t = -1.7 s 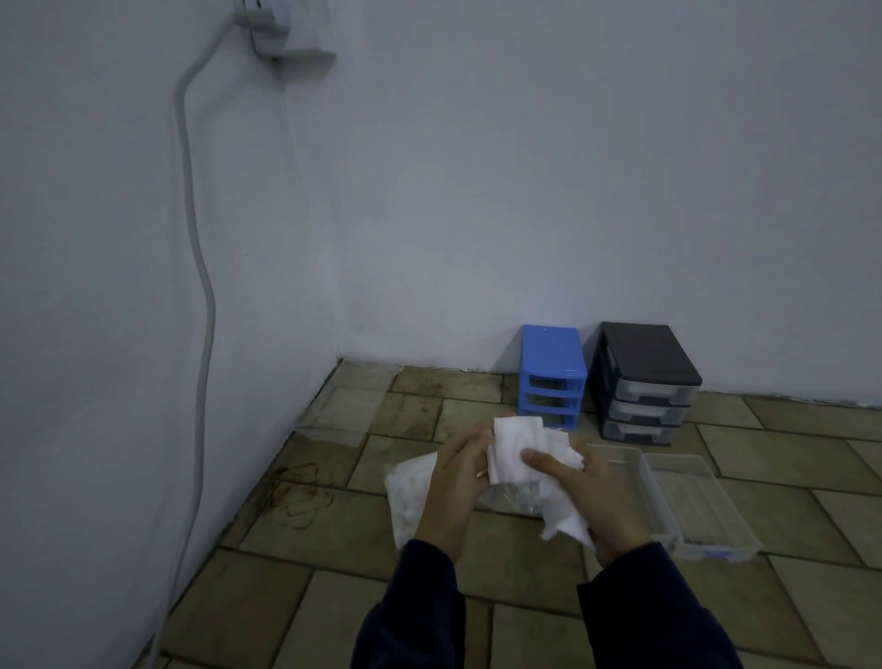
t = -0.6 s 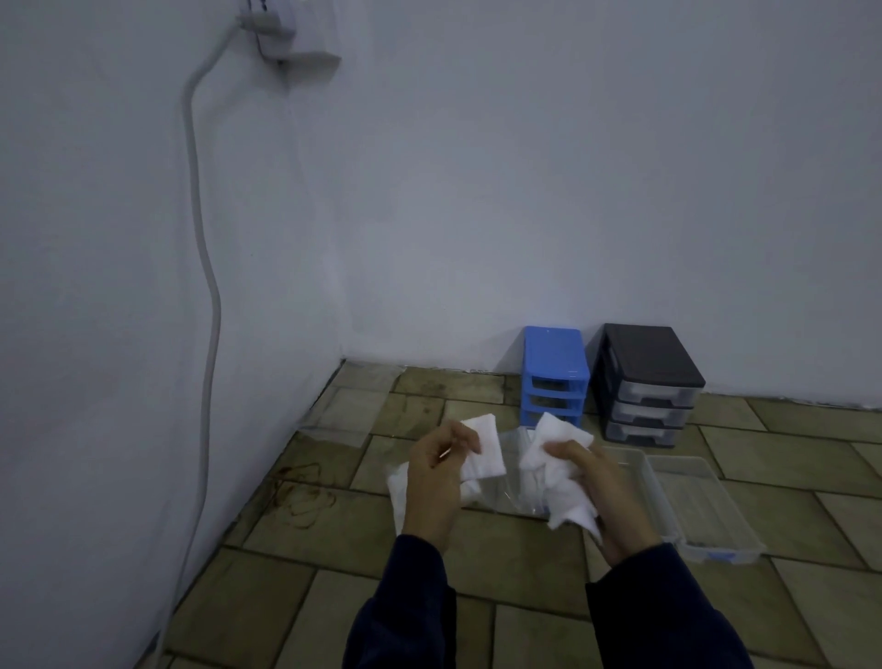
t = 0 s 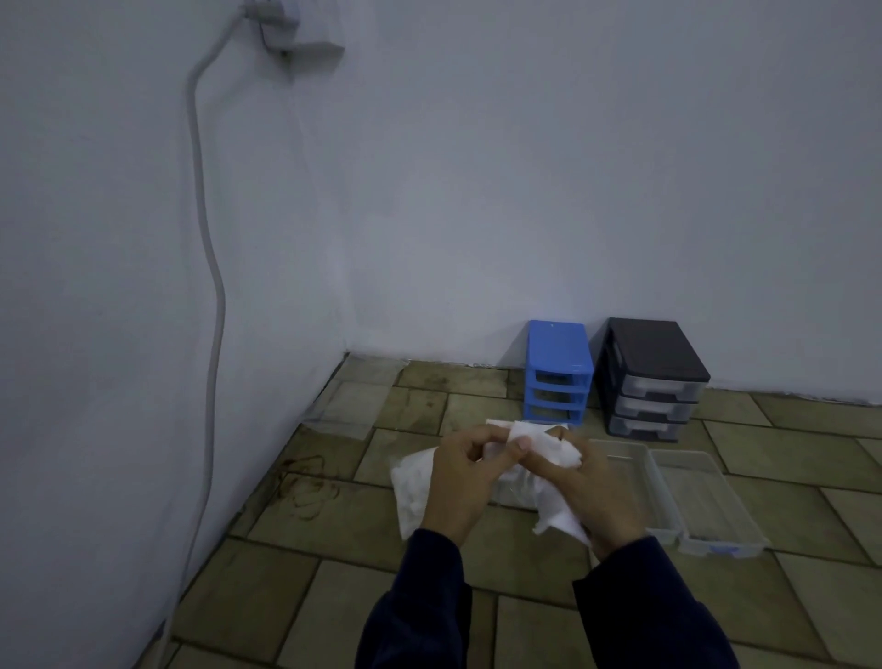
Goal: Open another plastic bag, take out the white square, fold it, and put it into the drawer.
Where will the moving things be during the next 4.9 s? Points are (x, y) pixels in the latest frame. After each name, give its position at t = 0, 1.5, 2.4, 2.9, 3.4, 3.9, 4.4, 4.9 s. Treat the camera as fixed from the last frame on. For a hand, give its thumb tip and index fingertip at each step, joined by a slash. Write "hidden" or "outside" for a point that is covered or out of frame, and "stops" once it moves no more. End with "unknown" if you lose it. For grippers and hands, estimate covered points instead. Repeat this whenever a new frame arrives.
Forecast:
stack of white cotton squares: (524, 444) (516, 442) (515, 451) (505, 459) (524, 447) (512, 446) (511, 453) (493, 449)
left hand: (523, 439)/(530, 435) (484, 445)/(500, 416) (502, 437)/(511, 428) (494, 442)/(519, 448) (527, 445)/(531, 441) (489, 435)/(506, 424) (497, 443)/(519, 412) (477, 433)/(475, 408)
right hand: (520, 449)/(519, 444) (533, 434)/(535, 450) (521, 445)/(526, 456) (548, 421)/(533, 432) (531, 432)/(523, 435) (525, 443)/(534, 461) (519, 449)/(525, 467) (541, 448)/(532, 442)

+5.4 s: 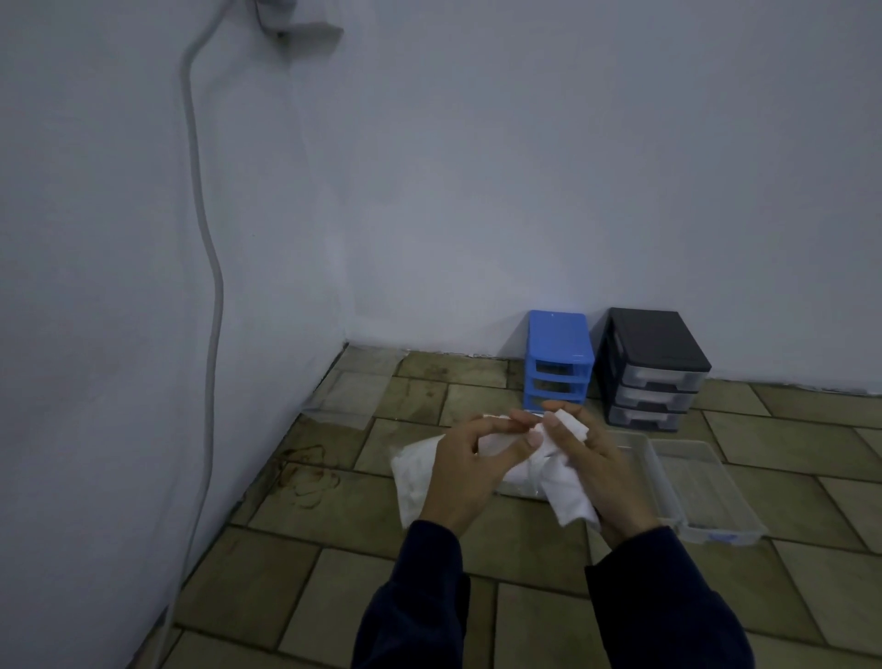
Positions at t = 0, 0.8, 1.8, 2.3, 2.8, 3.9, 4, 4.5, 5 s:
left hand: (535, 435)/(540, 424) (499, 424)/(501, 418) (503, 432)/(498, 398) (515, 431)/(513, 407) (508, 428)/(499, 406) (513, 439)/(523, 436) (504, 441)/(517, 435) (513, 441)/(531, 411) (502, 429)/(524, 411)
right hand: (545, 417)/(535, 407) (536, 427)/(540, 439) (513, 435)/(531, 437) (514, 428)/(529, 428) (521, 433)/(532, 427) (529, 432)/(531, 421) (524, 430)/(525, 426) (513, 440)/(522, 444) (511, 443)/(538, 447)

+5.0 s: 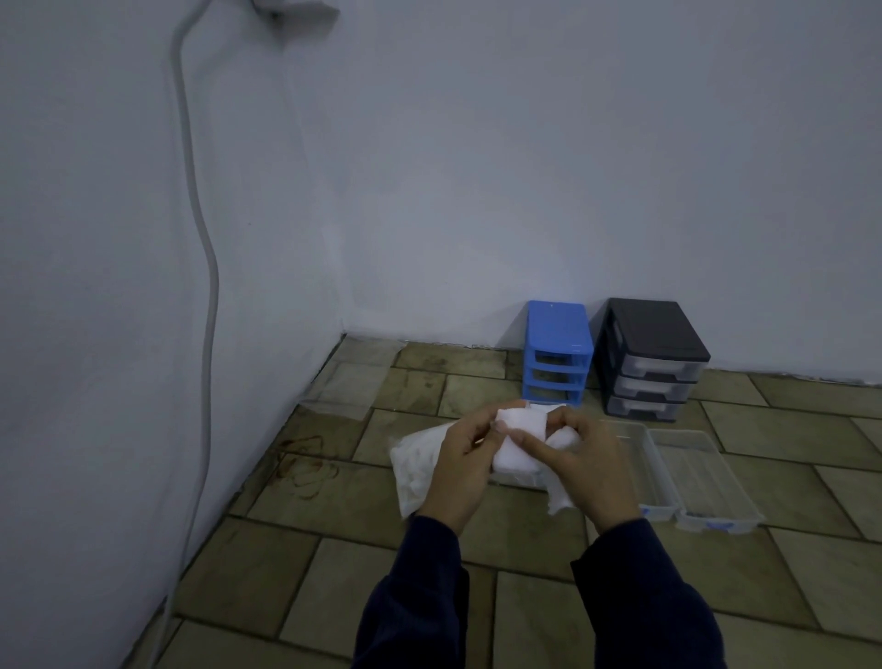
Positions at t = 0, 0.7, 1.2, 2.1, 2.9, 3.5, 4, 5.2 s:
stack of white cotton squares: (521, 437) (489, 433) (519, 436) (524, 435) (528, 438) (525, 436) (522, 422) (514, 433)
left hand: (502, 418)/(525, 401) (475, 426)/(498, 437) (518, 428)/(519, 430) (506, 424)/(515, 420) (509, 415)/(524, 418) (508, 419)/(517, 411) (513, 443)/(509, 400) (509, 428)/(485, 378)
right hand: (511, 432)/(538, 437) (552, 425)/(551, 407) (542, 419)/(545, 389) (524, 425)/(526, 418) (525, 426)/(530, 418) (536, 430)/(536, 421) (540, 418)/(557, 419) (520, 440)/(543, 427)

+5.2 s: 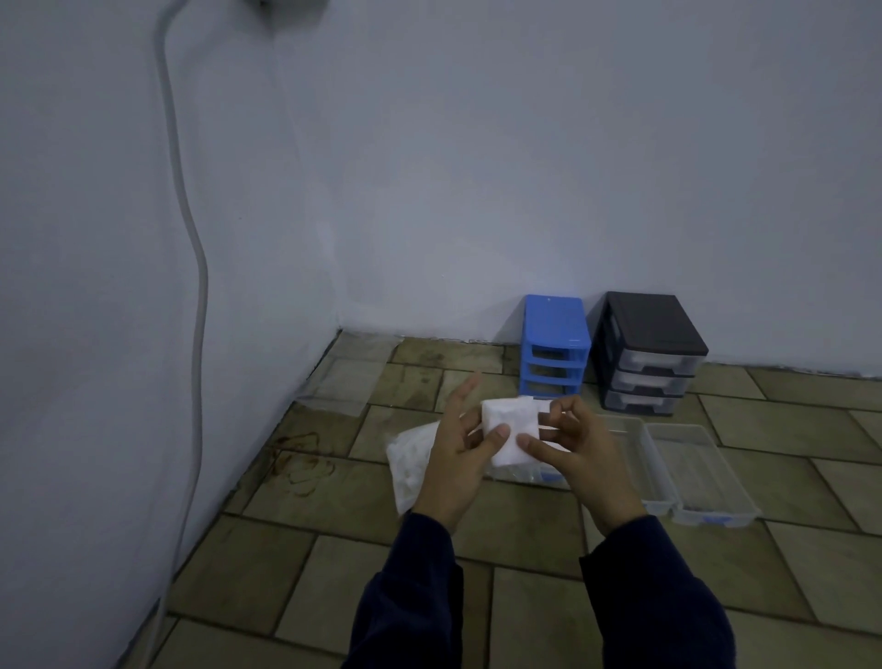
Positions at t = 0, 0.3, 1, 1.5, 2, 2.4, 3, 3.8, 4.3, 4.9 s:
stack of white cotton squares: (510, 429) (498, 431) (412, 422) (411, 429) (409, 434) (410, 432) (411, 433) (410, 428) (459, 417) (476, 412)
clear plastic bag of white squares: (409, 462) (409, 462) (454, 448) (449, 468) (446, 468) (448, 466) (457, 466) (460, 467) (467, 480) (467, 480)
handful of loose white cotton squares: hidden hidden hidden hidden hidden (479, 472) (509, 479) (565, 443) (546, 416) (532, 429)
left hand: (505, 424)/(481, 373) (492, 430)/(483, 404) (403, 417)/(410, 415) (402, 428)/(409, 426) (401, 436)/(409, 434) (401, 433)/(412, 432) (402, 430)/(408, 425) (403, 426)/(404, 420) (454, 411)/(432, 395) (488, 408)/(493, 411)
right hand: (517, 436)/(539, 423) (505, 439)/(522, 421) (530, 436)/(525, 423) (463, 470)/(460, 446) (467, 471)/(466, 459) (471, 471)/(474, 452) (494, 482)/(502, 471) (560, 441)/(563, 427) (538, 424)/(535, 398) (516, 427)/(511, 399)

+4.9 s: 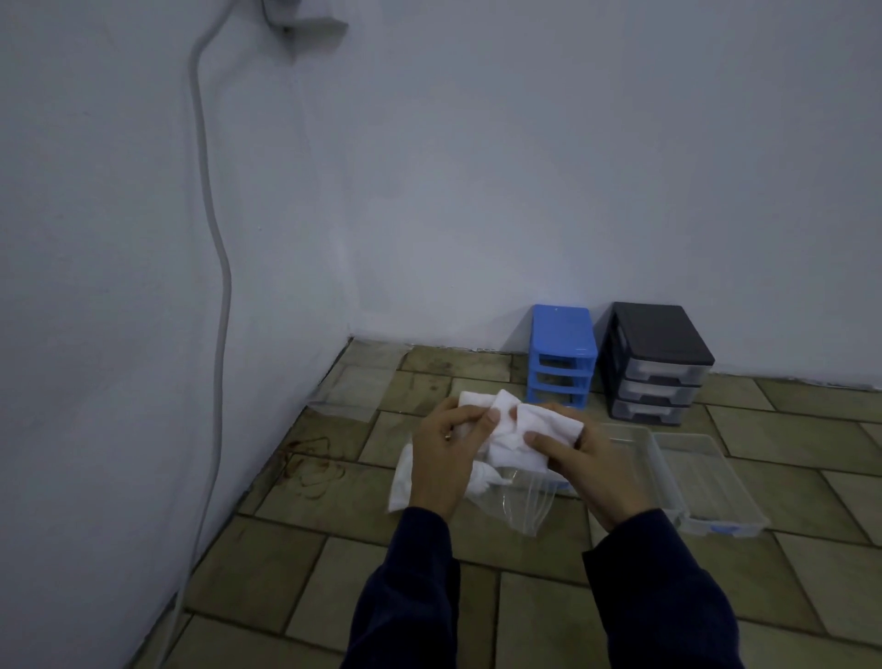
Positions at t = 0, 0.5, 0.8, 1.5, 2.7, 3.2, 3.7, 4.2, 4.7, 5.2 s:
stack of white cotton squares: (484, 417) (476, 410) (465, 409) (498, 427) (490, 440) (511, 461) (514, 456) (487, 440) (484, 432) (505, 431)
handful of loose white cotton squares: (539, 435) (539, 431) (563, 442) (554, 441) (536, 437) (549, 411) (552, 413) (557, 419) (529, 411) hidden
left hand: (496, 413)/(500, 416) (467, 403)/(473, 403) (451, 400)/(459, 397) (480, 424)/(492, 403) (477, 434)/(499, 432) (483, 432)/(507, 431) (502, 443)/(516, 428) (460, 422)/(475, 408) (495, 438)/(499, 420) (507, 452)/(494, 403)
right hand: (523, 432)/(518, 404) (529, 425)/(528, 407) (559, 425)/(557, 429) (516, 433)/(524, 433) (520, 436)/(523, 424) (495, 451)/(522, 425) (501, 429)/(536, 422) (551, 414)/(547, 420) (525, 417)/(534, 411) (499, 432)/(528, 414)

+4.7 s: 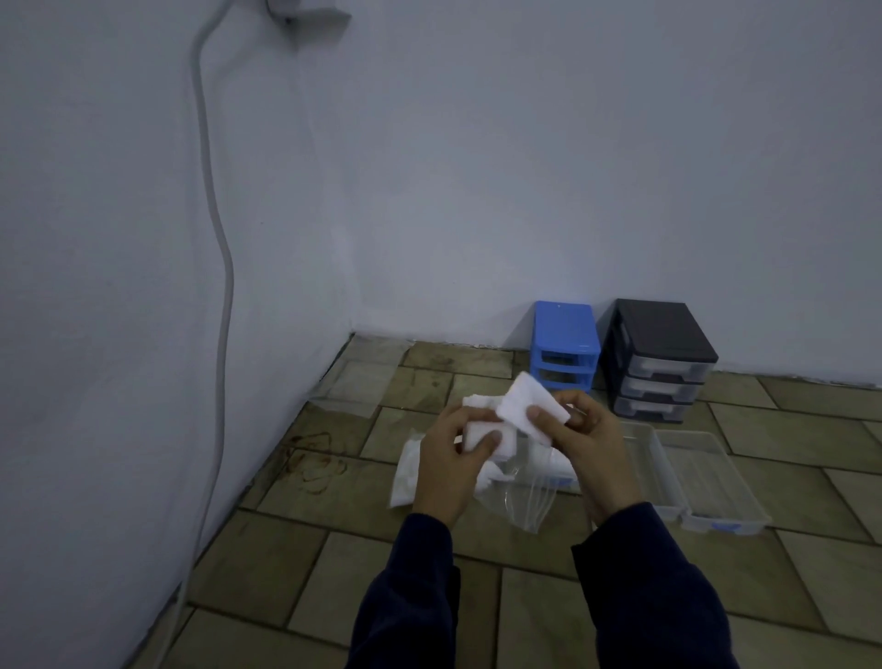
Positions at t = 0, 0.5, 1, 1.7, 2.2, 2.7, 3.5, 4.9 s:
stack of white cotton squares: (487, 428) (508, 427) (535, 421) (621, 447) (621, 473) (633, 470) (631, 472) (634, 479)
clear plastic bag of white squares: (487, 480) (487, 480) (487, 480) (487, 480) (487, 480) (487, 480) (487, 480) (470, 453)
left hand: (498, 434)/(502, 415) (510, 448)/(497, 399) (532, 429)/(532, 403) (577, 426)/(575, 398) (577, 431)/(594, 415) (570, 428)/(589, 408) (569, 429)/(589, 409) (422, 444)/(413, 441)
right hand: (527, 413)/(537, 407) (501, 428)/(531, 410) (531, 421)/(540, 413) (634, 450)/(628, 430) (630, 464)/(614, 439) (586, 484)/(601, 432) (590, 489)/(599, 443) (502, 505)/(506, 438)

